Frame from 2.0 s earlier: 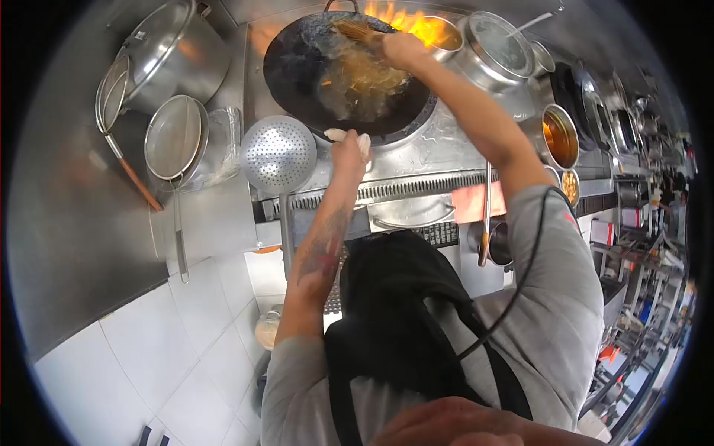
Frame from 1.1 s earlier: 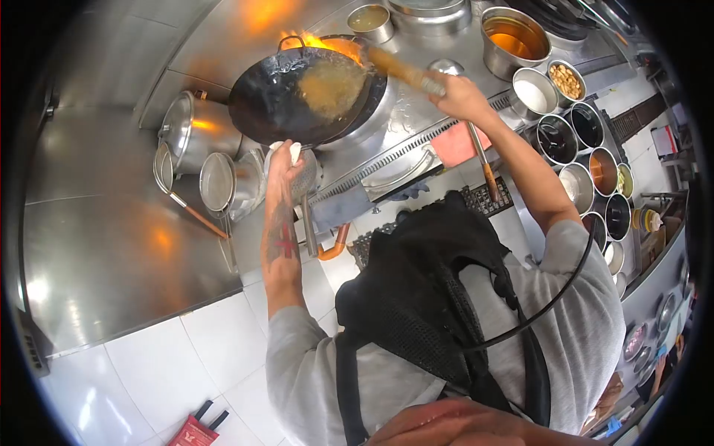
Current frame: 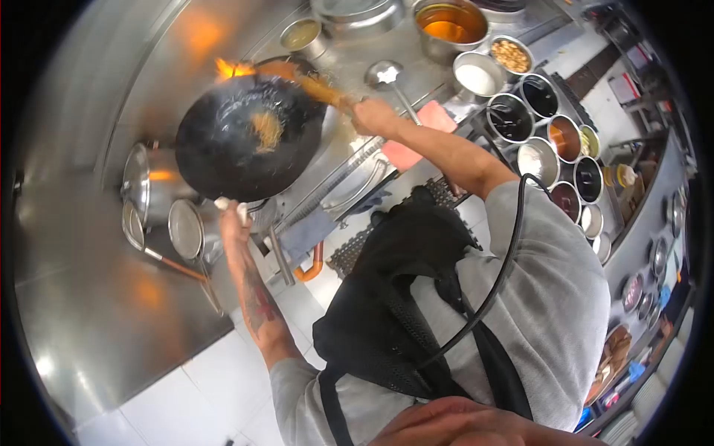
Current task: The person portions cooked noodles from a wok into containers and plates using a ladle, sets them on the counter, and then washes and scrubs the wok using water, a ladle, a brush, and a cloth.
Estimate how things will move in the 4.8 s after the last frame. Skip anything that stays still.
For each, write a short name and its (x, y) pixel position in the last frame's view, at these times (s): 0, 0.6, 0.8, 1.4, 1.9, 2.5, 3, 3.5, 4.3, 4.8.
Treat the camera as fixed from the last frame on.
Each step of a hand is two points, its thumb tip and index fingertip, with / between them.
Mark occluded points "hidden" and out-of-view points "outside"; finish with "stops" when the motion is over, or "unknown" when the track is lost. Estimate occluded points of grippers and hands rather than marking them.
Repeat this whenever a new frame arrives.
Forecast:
black wok: (250, 137) (266, 112) stops
bamboo wok brush: (329, 95) (382, 127) stops
long steel ladle with wooden grip: (412, 114) (416, 117) (404, 66) (380, 18) outside outside outside outside (321, 32) (330, 49)
cream cloth: (233, 207) (280, 163) (287, 195) (300, 235) (259, 246) (226, 247) (230, 256) (230, 263) (283, 152) (276, 185)
left hand: (234, 201)/(237, 202) (269, 155)/(283, 152) (277, 184)/(287, 185) (295, 236)/(296, 223) (256, 249)/(257, 232) (221, 251)/(225, 235) (224, 257)/(227, 242) (226, 267)/(227, 250) (273, 145)/(281, 143) (264, 178)/(274, 173)
right hand: (360, 118)/(347, 96) (437, 171)/(443, 166) (421, 115)/(420, 123) (394, 40)/(396, 41) (339, 7)/(339, 7) outside (344, 11)/(349, 12) outside (354, 27)/(348, 31) (388, 78)/(387, 77)

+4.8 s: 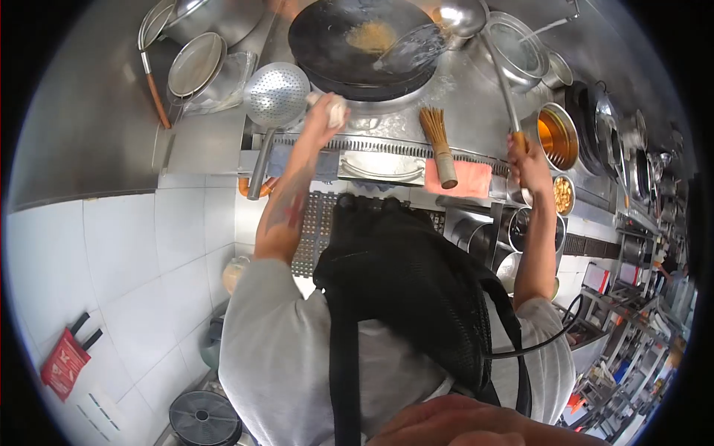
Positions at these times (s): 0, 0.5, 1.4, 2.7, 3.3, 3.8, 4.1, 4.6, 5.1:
bamboo wok brush: (438, 147) (438, 147) (438, 147) (405, 65) (334, 39) (357, 23) (372, 64) (371, 22) (372, 44)
long steel ladle with wooden grip: (500, 80) (536, 70) (470, 131) (465, 154) stops
cream cloth: (331, 109) (306, 176) (294, 172) (361, 90) (334, 81) stops
left hand: (329, 93)/(339, 98) (310, 164)/(317, 162) (300, 163)/(307, 165) (361, 80)/(366, 84) (341, 75)/(342, 79) stops
right hand: (511, 144)/(509, 140) (541, 83)/(545, 87) (453, 195)/(458, 192) (419, 55)/(410, 43) (344, 46)/(351, 44) (350, 37)/(361, 36) (357, 47)/(373, 46) (368, 29)/(382, 28) (377, 37)/(381, 31)

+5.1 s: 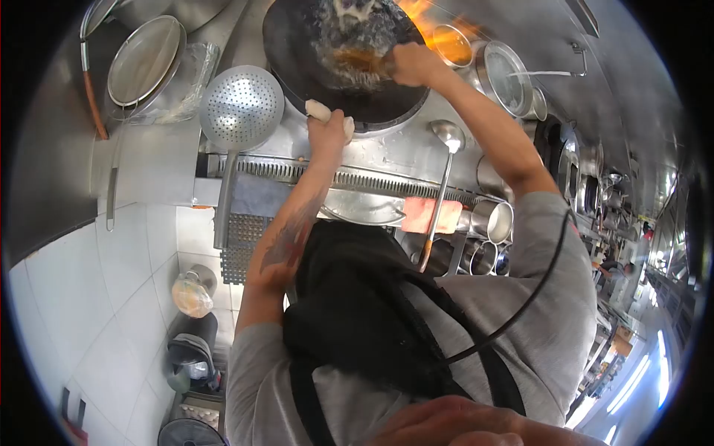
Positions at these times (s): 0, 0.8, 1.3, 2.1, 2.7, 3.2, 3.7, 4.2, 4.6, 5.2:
black wok: (345, 58) (347, 52) (349, 62) (391, 63) (345, 75) (358, 59) stops
bamboo wok brush: (370, 62) (387, 25) (452, 97) (389, 108) (424, 179) stops
long steel ladle with wooden grip: (441, 192) (441, 192) (441, 192) (441, 192) (441, 192) (483, 181) (523, 129) (530, 153) (525, 133) (528, 123)
cream cloth: (328, 116) (329, 116) (318, 122) (340, 141) (308, 146) (321, 154) (302, 225) (302, 235) (298, 228) (286, 211)
left hand: (340, 111)/(332, 113) (338, 109)/(338, 114) (323, 110)/(323, 116) (355, 156)/(337, 137) (312, 126)/(316, 133) (331, 146)/(331, 144) (311, 222)/(310, 210) (308, 230)/(308, 215) (301, 225)/(303, 209) (291, 212)/(298, 191)
right hand: (389, 65)/(392, 56) (404, 56)/(400, 46) (465, 176)/(482, 145) (416, 163)/(412, 147) (430, 214)/(432, 205) (464, 237)/(463, 242) (528, 143)/(526, 144) (524, 172)/(520, 177) (536, 148)/(536, 149) (529, 134)/(530, 141)

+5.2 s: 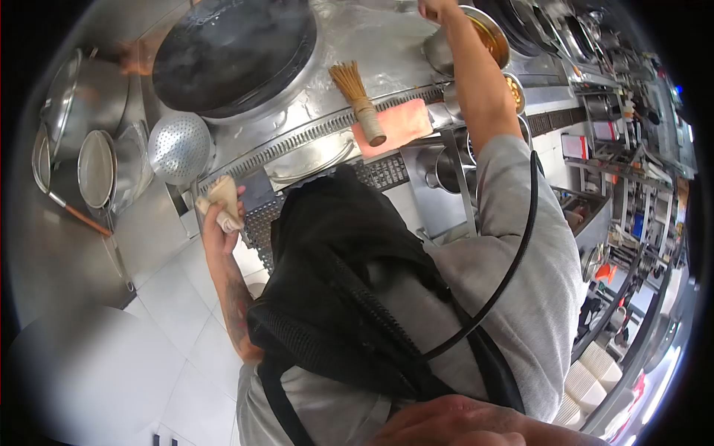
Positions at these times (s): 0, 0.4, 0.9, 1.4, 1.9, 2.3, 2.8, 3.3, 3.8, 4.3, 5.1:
black wok: (233, 51) (233, 51) (233, 51) (233, 51) (233, 51) (233, 51) (233, 51) (233, 51) (233, 51) (228, 47) (202, 59)
long steel ladle with wooden grip: outside outside (351, 25) outside outside (336, 70) (298, 107) (277, 3) outside (300, 95) (384, 71)
cream cloth: (221, 203) (232, 123) (238, 131) (247, 210) (231, 215) (231, 215) (243, 221) (248, 196) (250, 188) (244, 100) (141, 144)
left hand: (221, 202)/(225, 182) (223, 108)/(234, 106) (224, 120)/(234, 118) (237, 203)/(247, 192) (219, 209)/(231, 197) (219, 208)/(232, 197) (232, 214)/(244, 204) (235, 188)/(251, 177) (238, 177)/(254, 167) (225, 91)/(243, 87) (146, 132)/(149, 138)
right hand: outside outside (417, 84)/(409, 82) outside (447, 18)/(426, 23) (410, 131)/(393, 132) (399, 165)/(396, 141) (337, 29)/(343, 22) (351, 2)/(361, 0) (328, 164)/(331, 172) (405, 165)/(409, 161)

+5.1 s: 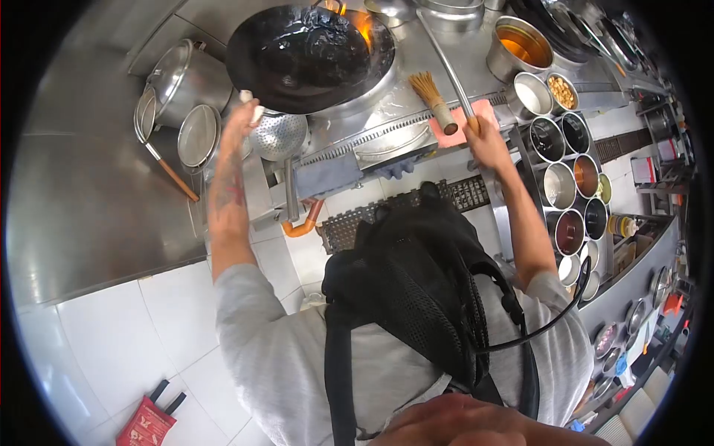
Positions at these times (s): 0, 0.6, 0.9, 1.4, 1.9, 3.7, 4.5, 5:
black wok: (303, 59) (297, 63) (316, 60) (327, 54) stops
long steel ladle with wooden grip: (441, 56) (373, 77) (444, 30) outside outside (462, 1) (403, 30) (440, 21)
cream cloth: (251, 106) (231, 99) (313, 101) (333, 105) (301, 172) (329, 160) (343, 112) (342, 88)
left hand: (257, 97)/(258, 103) (240, 95)/(233, 92) (310, 92)/(311, 95) (324, 95)/(335, 97) (301, 174)/(298, 167) (331, 153)/(333, 157) (337, 100)/(346, 99) (333, 77)/(344, 77)
right hand: (466, 124)/(470, 127) (406, 121)/(412, 129) (454, 70)/(457, 73) outside outside (472, 1)/(468, 3) (450, 39)/(439, 48) (468, 103)/(468, 98)

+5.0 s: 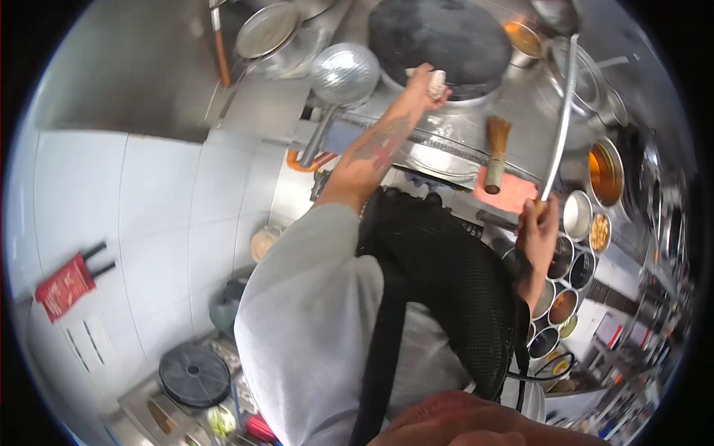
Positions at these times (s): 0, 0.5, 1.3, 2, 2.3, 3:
black wok: (440, 45) (426, 39) (410, 42) (432, 55) stops
long steel ladle with wooden grip: (567, 111) (549, 145) (520, 125) (524, 168) (526, 161) (526, 161)
cream cloth: (433, 84) (401, 77) (363, 62) (375, 114) (363, 134) (374, 127)
left hand: (433, 69)/(441, 76) (405, 67)/(405, 70) (370, 53)/(371, 59) (376, 103)/(386, 111) (371, 132)/(352, 138) (382, 140)/(366, 137)
right hand: (531, 200)/(534, 194) (530, 214)/(531, 209) (510, 181)/(507, 178) (505, 186)/(512, 187) (494, 130)/(495, 131) (487, 115)/(490, 110)

